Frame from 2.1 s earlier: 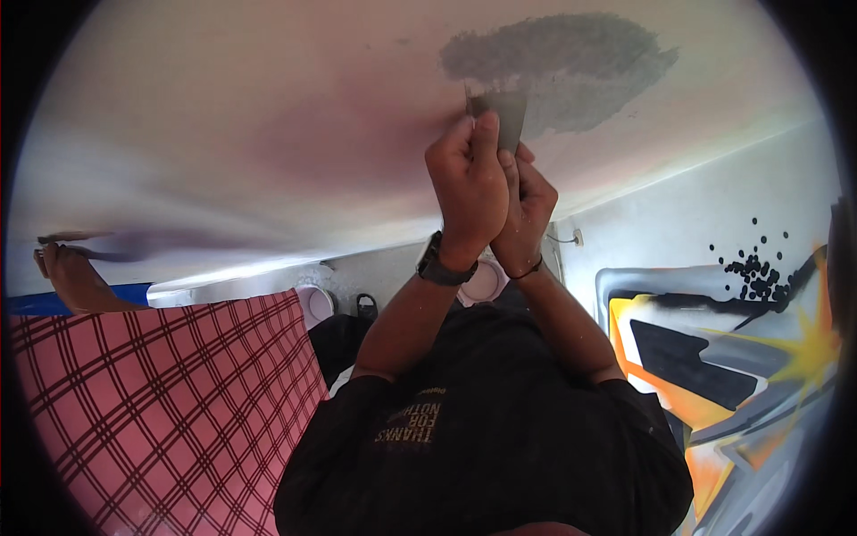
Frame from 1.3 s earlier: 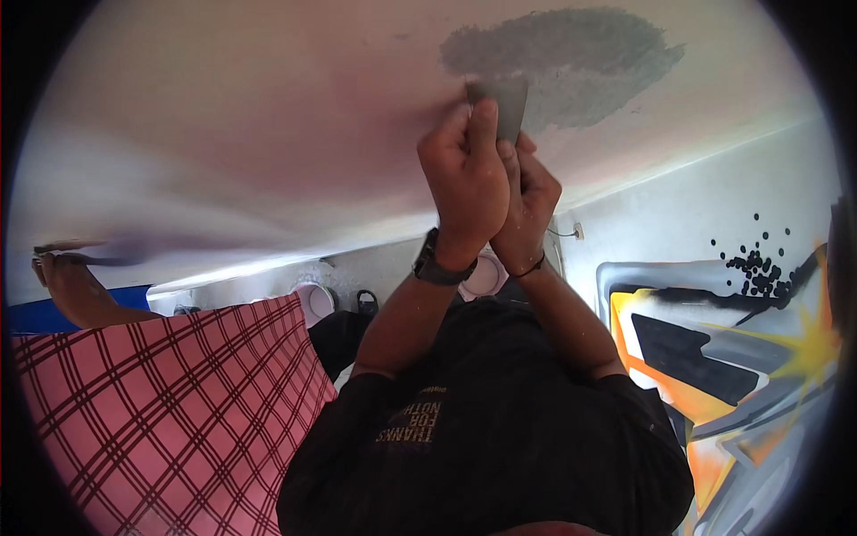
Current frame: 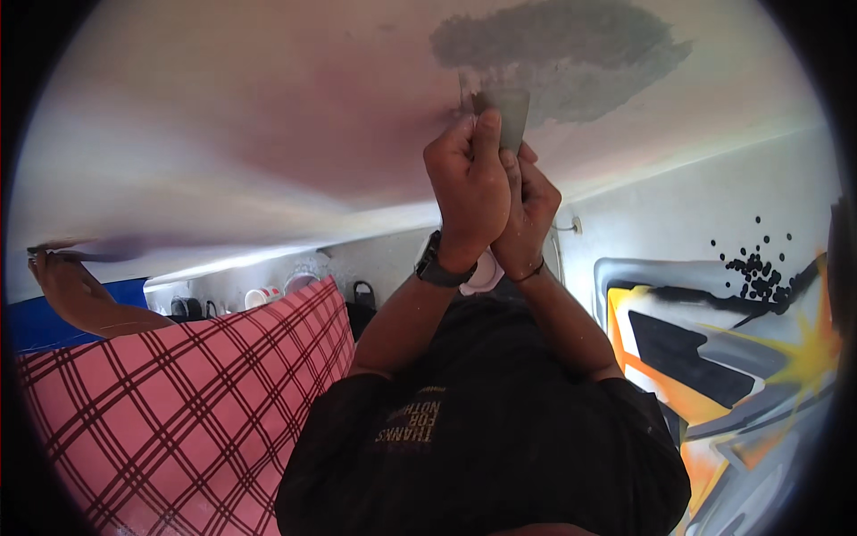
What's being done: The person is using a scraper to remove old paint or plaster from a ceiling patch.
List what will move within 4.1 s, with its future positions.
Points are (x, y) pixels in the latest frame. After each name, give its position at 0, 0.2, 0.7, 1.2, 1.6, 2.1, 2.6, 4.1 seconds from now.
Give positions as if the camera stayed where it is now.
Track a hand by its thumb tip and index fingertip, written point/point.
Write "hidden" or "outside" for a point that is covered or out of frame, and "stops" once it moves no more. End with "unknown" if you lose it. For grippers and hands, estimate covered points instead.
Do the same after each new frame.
metal scraper with wooden handle: (509, 142) (506, 136) (534, 147) (557, 143) (561, 132) (562, 136) (554, 161) (584, 255)
left hand: (492, 110)/(508, 150) (490, 102)/(506, 142) (524, 112)/(539, 150) (550, 110)/(558, 148) (554, 106)/(559, 145) (551, 109)/(565, 142) (546, 124)/(562, 150) (563, 235)/(552, 241)
right hand: (507, 155)/(488, 172) (505, 147)/(486, 162) (532, 156)/(512, 168) (553, 150)/(532, 169) (555, 145)/(536, 166) (558, 152)/(538, 168) (546, 180)/(534, 182) (595, 271)/(584, 267)

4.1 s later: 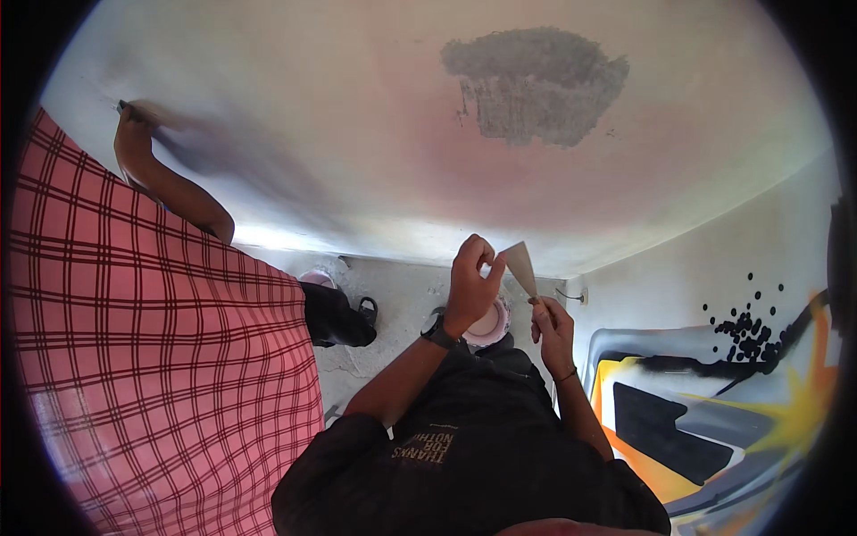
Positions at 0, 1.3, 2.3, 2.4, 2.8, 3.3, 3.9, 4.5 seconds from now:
metal scraper with wooden handle: (529, 285) (462, 179) (491, 175) (494, 176) (509, 179) (507, 173) (471, 159) (444, 159)
left hand: (500, 256)/(487, 259) (455, 163)/(466, 183) (484, 163)/(490, 182) (488, 163)/(492, 183) (503, 170)/(502, 191) (500, 161)/(502, 181) (457, 143)/(471, 167) (426, 141)/(445, 169)
right hand: (538, 304)/(530, 300) (478, 231)/(482, 223) (529, 256)/(524, 250) (506, 232)/(510, 220) (503, 228)/(501, 215) (499, 216)/(499, 206) (463, 207)/(467, 193) (440, 206)/(441, 194)

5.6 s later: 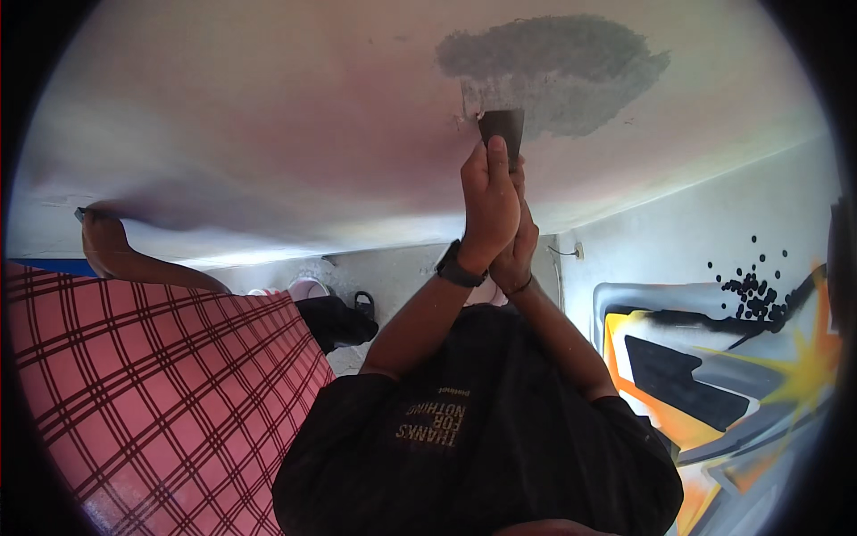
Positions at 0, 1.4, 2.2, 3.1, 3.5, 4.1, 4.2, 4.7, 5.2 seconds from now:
metal scraper with wooden handle: (509, 158) (488, 161) (540, 152) (528, 157) (512, 166) (506, 169) (509, 165) (516, 176) (516, 171)
left hand: (498, 139)/(511, 169) (472, 138)/(488, 169) (531, 129)/(541, 159) (520, 137)/(528, 166) (502, 143)/(515, 174) (493, 145)/(510, 172) (495, 143)/(513, 168) (505, 184)/(496, 150) (491, 168)/(509, 131)
right hand: (511, 212)/(502, 205) (490, 216)/(481, 209) (537, 205)/(525, 200) (524, 212)/(513, 202) (512, 217)/(502, 208) (505, 216)/(496, 209) (506, 213)/(497, 205) (516, 216)/(522, 188) (515, 216)/(523, 180)

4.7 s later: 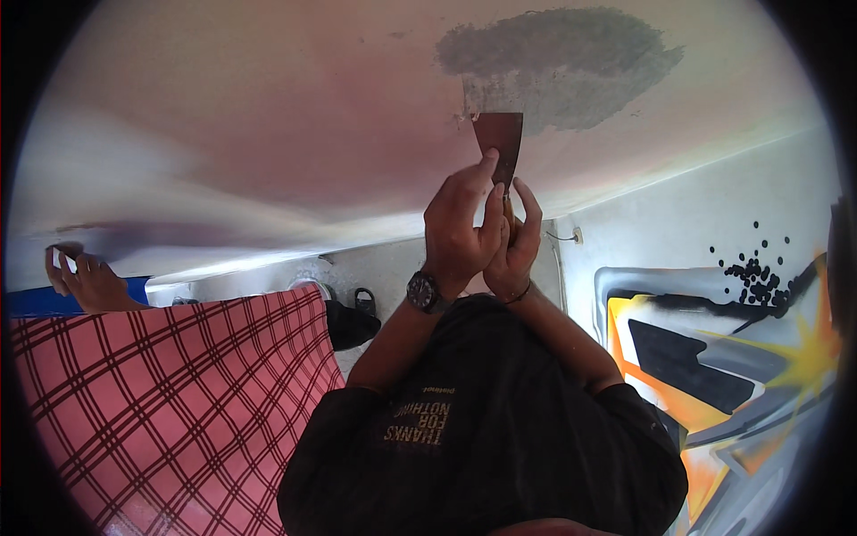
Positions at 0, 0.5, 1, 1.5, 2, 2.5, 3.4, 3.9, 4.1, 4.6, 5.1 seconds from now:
metal scraper with wooden handle: (505, 172) (505, 166) (502, 174) (503, 166) (507, 158) (514, 163) (551, 160) (536, 160) (532, 170) (528, 162) (528, 165)
left hand: (492, 182)/(481, 147) (477, 164)/(494, 125) (483, 165)/(500, 152) (488, 153)/(500, 138) unknown
right hand: (507, 214)/(512, 182) (506, 213)/(513, 174) (504, 221)/(512, 182) (501, 210)/(510, 173) (507, 199)/(516, 163) (511, 201)/(522, 163) (544, 200)/(552, 167) (533, 201)/(542, 166) (525, 213)/(544, 182) (509, 197)/(528, 165) (513, 198)/(526, 171)

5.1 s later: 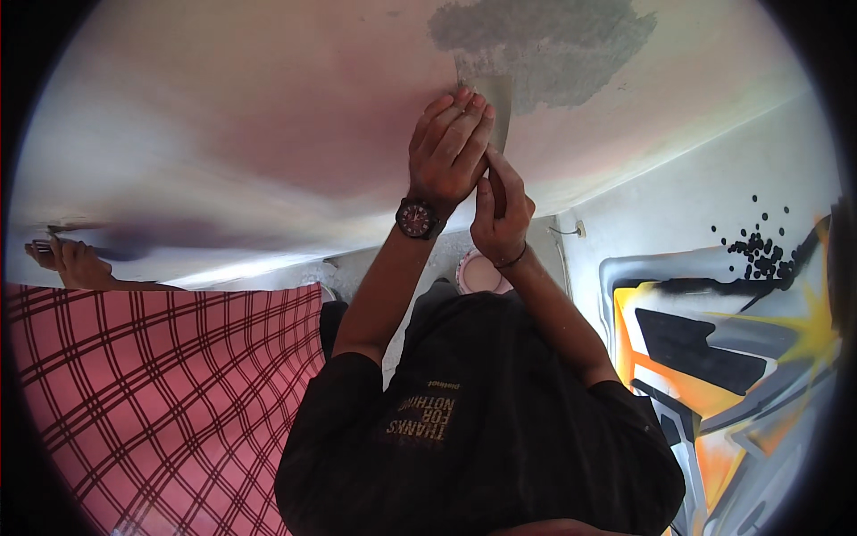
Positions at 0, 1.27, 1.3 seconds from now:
metal scraper with wooden handle: (495, 142) (457, 135) (460, 136)
left hand: (485, 131)/(489, 111) (445, 124)/(448, 102) (447, 124)/(450, 103)
right hand: (486, 178)/(495, 148) (450, 175)/(456, 143) (453, 177)/(459, 144)

